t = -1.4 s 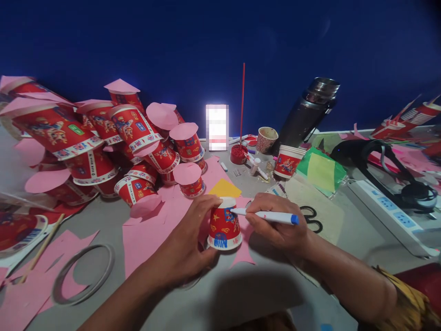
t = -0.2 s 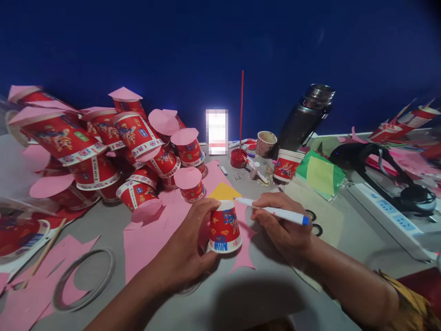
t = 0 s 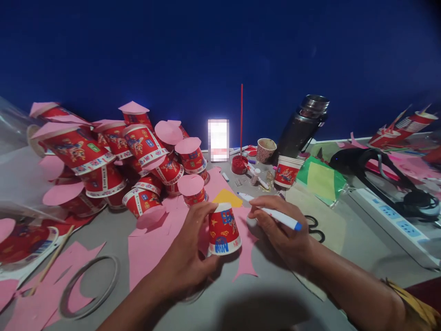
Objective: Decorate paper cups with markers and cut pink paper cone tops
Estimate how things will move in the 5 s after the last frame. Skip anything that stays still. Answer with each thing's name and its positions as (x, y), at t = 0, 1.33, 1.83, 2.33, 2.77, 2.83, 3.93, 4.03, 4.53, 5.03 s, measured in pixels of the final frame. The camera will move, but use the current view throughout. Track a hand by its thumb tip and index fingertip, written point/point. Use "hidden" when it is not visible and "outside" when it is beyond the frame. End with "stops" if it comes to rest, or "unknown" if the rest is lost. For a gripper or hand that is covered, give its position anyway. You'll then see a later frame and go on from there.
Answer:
red printed paper cup: (224, 230) (253, 253) (246, 254) (221, 223) (223, 225) (222, 223) (225, 225) (226, 225) (226, 226) (221, 228)
white marker with blue end: (271, 211) (268, 204) (262, 200) (278, 211) (277, 197) (277, 193) (263, 192) (263, 193) (262, 195) (272, 215)
left hand: (219, 248)/(218, 207) (221, 253)/(242, 235) (223, 267)/(243, 217) (210, 243)/(209, 192) (215, 252)/(209, 197) (217, 253)/(208, 197) (224, 248)/(205, 193) (224, 247)/(205, 192) (225, 249)/(208, 193) (220, 247)/(214, 197)
right hand: (256, 213)/(250, 208) (257, 223)/(254, 210) (251, 211)/(247, 204) (261, 209)/(257, 209) (264, 194)/(262, 196) (267, 189)/(265, 194) (251, 189)/(245, 184) (249, 191)/(243, 186) (248, 192)/(242, 188) (255, 214)/(251, 218)

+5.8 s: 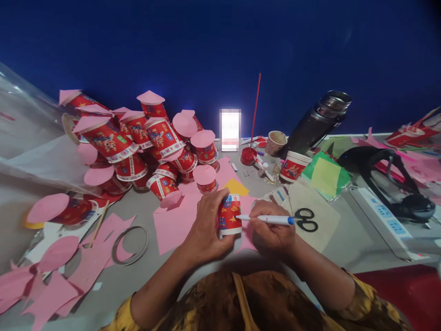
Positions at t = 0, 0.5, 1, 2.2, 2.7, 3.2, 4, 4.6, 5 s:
white marker with blue end: (266, 219) (265, 219) (266, 220) (267, 222) (269, 220) (275, 219) (275, 224) (272, 229) (272, 231)
right hand: (250, 218)/(247, 222) (250, 216)/(248, 223) (250, 218)/(250, 225) (250, 221)/(251, 230) (252, 218)/(252, 225) (260, 215)/(260, 225) (256, 221)/(259, 231) (254, 227)/(254, 236) (255, 225)/(255, 236)

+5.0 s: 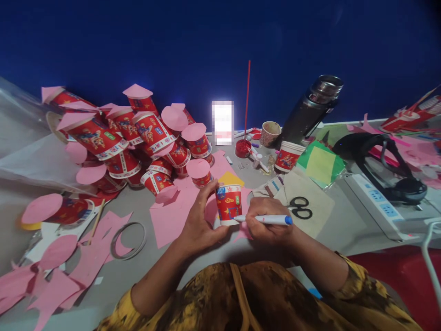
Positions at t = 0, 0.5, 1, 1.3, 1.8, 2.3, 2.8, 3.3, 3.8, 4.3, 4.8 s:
white marker with blue end: (264, 219) (274, 209) (270, 209) (271, 210) (270, 211) (266, 209) (260, 205) (260, 207) (262, 210) (260, 217) (267, 210)
right hand: (247, 215)/(248, 225) (256, 209)/(258, 218) (254, 206)/(253, 215) (253, 208)/(254, 216) (251, 208)/(254, 216) (251, 206)/(253, 215) (246, 206)/(243, 207) (245, 206)/(243, 209) (247, 209)/(246, 214) (241, 213)/(241, 218) (251, 205)/(251, 216)

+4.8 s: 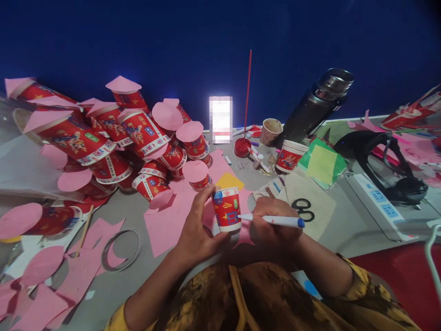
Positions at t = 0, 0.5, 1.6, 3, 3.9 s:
white marker with blue end: (271, 220) (267, 219) (266, 223) (265, 221) (259, 223)
left hand: (227, 226)/(211, 187) (227, 227)/(215, 188) (226, 227)/(217, 188) (221, 224)/(219, 188) (224, 228)/(222, 191)
right hand: (254, 214)/(254, 226) (251, 214)/(250, 223) (249, 219)/(250, 229) (247, 217)/(245, 225) (242, 221)/(244, 230)

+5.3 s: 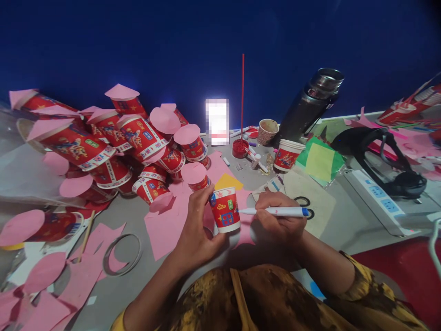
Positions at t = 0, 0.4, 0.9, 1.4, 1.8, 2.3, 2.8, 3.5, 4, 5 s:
white marker with blue end: (274, 211) (269, 215) (268, 218) (268, 217) (270, 216) (266, 222) (259, 229) (267, 224) (266, 223) (258, 227)
right hand: (256, 209)/(255, 218) (251, 212)/(251, 220) (250, 215)/(251, 226) (249, 215)/(251, 226) (251, 214)/(253, 224) (247, 221)/(247, 229) (240, 231)/(240, 235) (249, 220)/(252, 232) (248, 219)/(250, 232) (242, 228)/(244, 236)

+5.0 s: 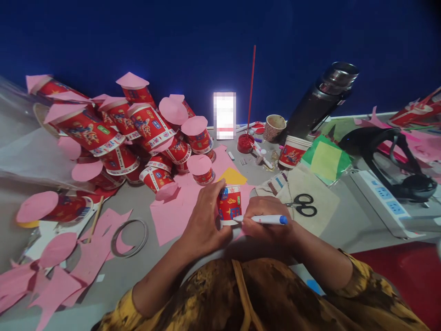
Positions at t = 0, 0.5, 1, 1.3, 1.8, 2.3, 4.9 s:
red printed paper cup: (230, 205) (230, 205) (226, 201) (224, 203) (228, 211) (232, 216) (219, 203)
white marker with blue end: (261, 219) (263, 219) (276, 190) (272, 189) (263, 184) (258, 187) (274, 211)
left hand: (224, 221)/(226, 181) (224, 220)/(226, 181) (219, 221)/(216, 175) (222, 221)/(214, 177) (227, 228)/(217, 180) (229, 233)/(224, 183) (223, 222)/(205, 180)
right hand: (245, 218)/(247, 227) (246, 215)/(250, 225) (261, 189)/(256, 186) (258, 185)/(251, 181) (247, 185)/(246, 179) (244, 196)/(245, 186) (260, 215)/(256, 211)

